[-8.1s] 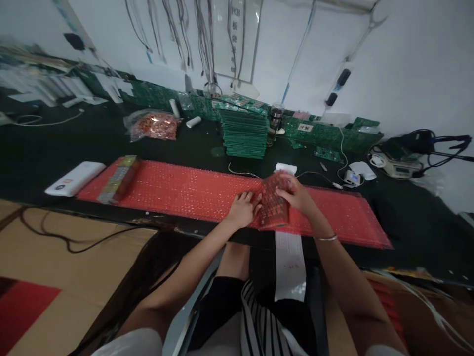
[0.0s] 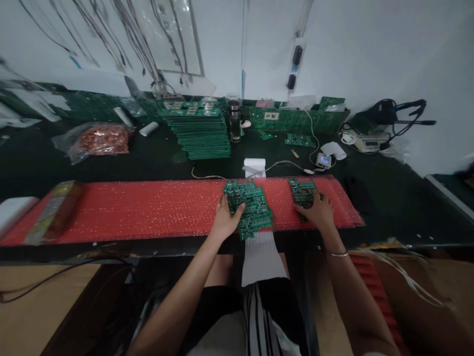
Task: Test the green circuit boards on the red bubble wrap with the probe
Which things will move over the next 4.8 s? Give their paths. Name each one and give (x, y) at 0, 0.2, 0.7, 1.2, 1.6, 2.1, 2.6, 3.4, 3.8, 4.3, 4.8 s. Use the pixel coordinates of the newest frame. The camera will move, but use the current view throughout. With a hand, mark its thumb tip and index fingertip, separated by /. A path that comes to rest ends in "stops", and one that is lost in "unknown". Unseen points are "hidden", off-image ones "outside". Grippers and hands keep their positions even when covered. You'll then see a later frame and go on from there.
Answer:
green circuit board: hidden hidden hidden hidden hidden hidden hidden hidden (230, 197) (287, 200) (285, 205)
handful of green circuit boards: (250, 208) (248, 207) (248, 206) (246, 207) (247, 205) (246, 216) (252, 185) (234, 206) (232, 205) (234, 206) (232, 213)
left hand: (242, 203)/(231, 193) (228, 199)/(227, 195) (254, 219)/(235, 200) (235, 203)/(230, 195) (245, 193)/(244, 192) (245, 198)/(248, 188) (239, 200)/(243, 193) (232, 193)/(229, 192) (221, 187)/(229, 189) (226, 191)/(229, 192) (214, 188)/(218, 191)
right hand: (296, 204)/(313, 191) (276, 202)/(291, 185) (281, 201)/(295, 186) (247, 214)/(261, 196) (247, 216)/(260, 199) (266, 192)/(264, 185) (266, 194)/(271, 189) (294, 191)/(299, 188) (244, 196)/(251, 196) (292, 198)/(300, 197) (249, 193)/(250, 195)

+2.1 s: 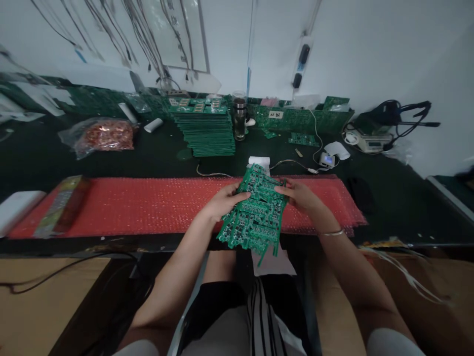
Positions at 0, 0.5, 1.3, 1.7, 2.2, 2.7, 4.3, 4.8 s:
green circuit board: hidden hidden hidden (240, 195) (295, 199) (302, 201) stops
green circuit board: hidden hidden hidden hidden hidden (241, 190) (275, 202) (275, 202)
green circuit board: hidden hidden hidden hidden hidden hidden (231, 203) (247, 200)
green circuit board: hidden hidden hidden hidden hidden hidden (190, 204) (201, 206)
handful of green circuit boards: (254, 213) (259, 183) (240, 202) (238, 201) (239, 203) (237, 209) (185, 207) hidden
left hand: (254, 195)/(256, 185) (248, 197)/(251, 190) (238, 191)/(235, 189) (228, 184)/(235, 186) (233, 188)/(235, 189) (221, 185)/(224, 188) (173, 181)/(180, 188) unknown
right hand: (274, 190)/(271, 183) (273, 191)/(278, 187) (299, 190)/(303, 187) (251, 193)/(257, 194) (298, 197)/(305, 196) (256, 190)/(256, 192) (226, 211)/(232, 198) (211, 209)/(213, 195)

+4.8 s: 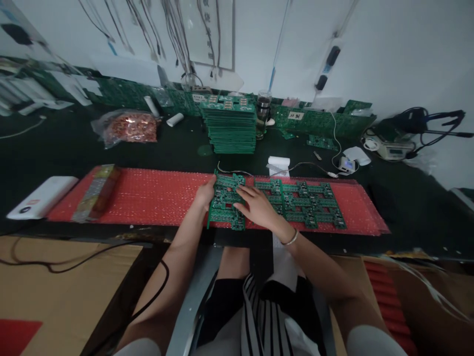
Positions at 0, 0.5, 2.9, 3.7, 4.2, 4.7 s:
green circuit board: (230, 201) (235, 202) (241, 201) stops
test probe with thin white cable: (333, 175) (333, 175) (348, 180) (334, 188) (324, 178) (316, 179)
right hand: (238, 204)/(238, 190) (236, 205)/(237, 200) (362, 180)/(359, 185) (340, 187)/(340, 191) (331, 179)/(327, 179) (325, 180)/(320, 180)

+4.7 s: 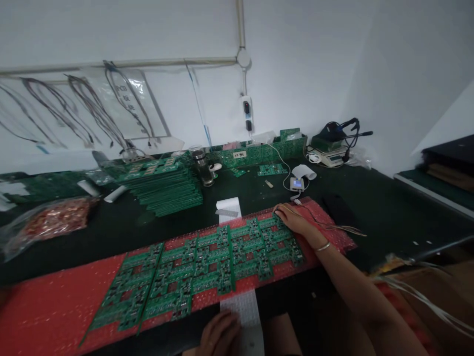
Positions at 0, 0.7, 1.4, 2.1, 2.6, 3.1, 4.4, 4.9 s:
left hand: (232, 334)/(240, 327) (241, 328)/(245, 324) (246, 336)/(249, 326) (247, 337)/(248, 339) (270, 238)/(271, 241) (278, 222)/(278, 227) (259, 298)/(262, 289) (251, 333)/(251, 322)

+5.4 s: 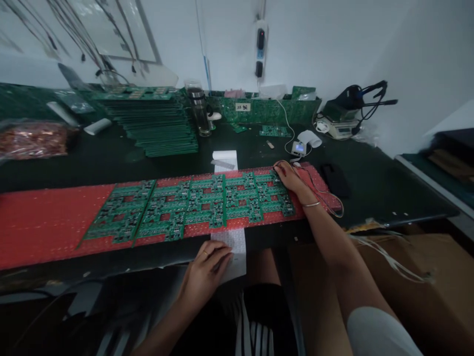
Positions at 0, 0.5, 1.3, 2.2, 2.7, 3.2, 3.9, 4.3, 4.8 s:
test probe with thin white cable: (276, 166) (276, 167) (274, 167) (273, 166) (275, 166) (273, 167) (272, 166) (283, 171) (284, 193)
left hand: (228, 254)/(233, 252) (229, 254)/(232, 256) (225, 248)/(230, 250) (227, 250)/(230, 253) (244, 248)/(245, 254) (260, 229)/(261, 230) (261, 235)/(261, 236) (262, 229)/(263, 230) (274, 205)/(275, 206)
right hand: (276, 167)/(273, 169) (275, 167)/(273, 169) (273, 167)/(271, 170) (272, 167)/(270, 169) (274, 168)/(272, 170) (272, 167)/(271, 170) (272, 167)/(270, 170) (284, 173)/(281, 175) (284, 193)/(281, 196)

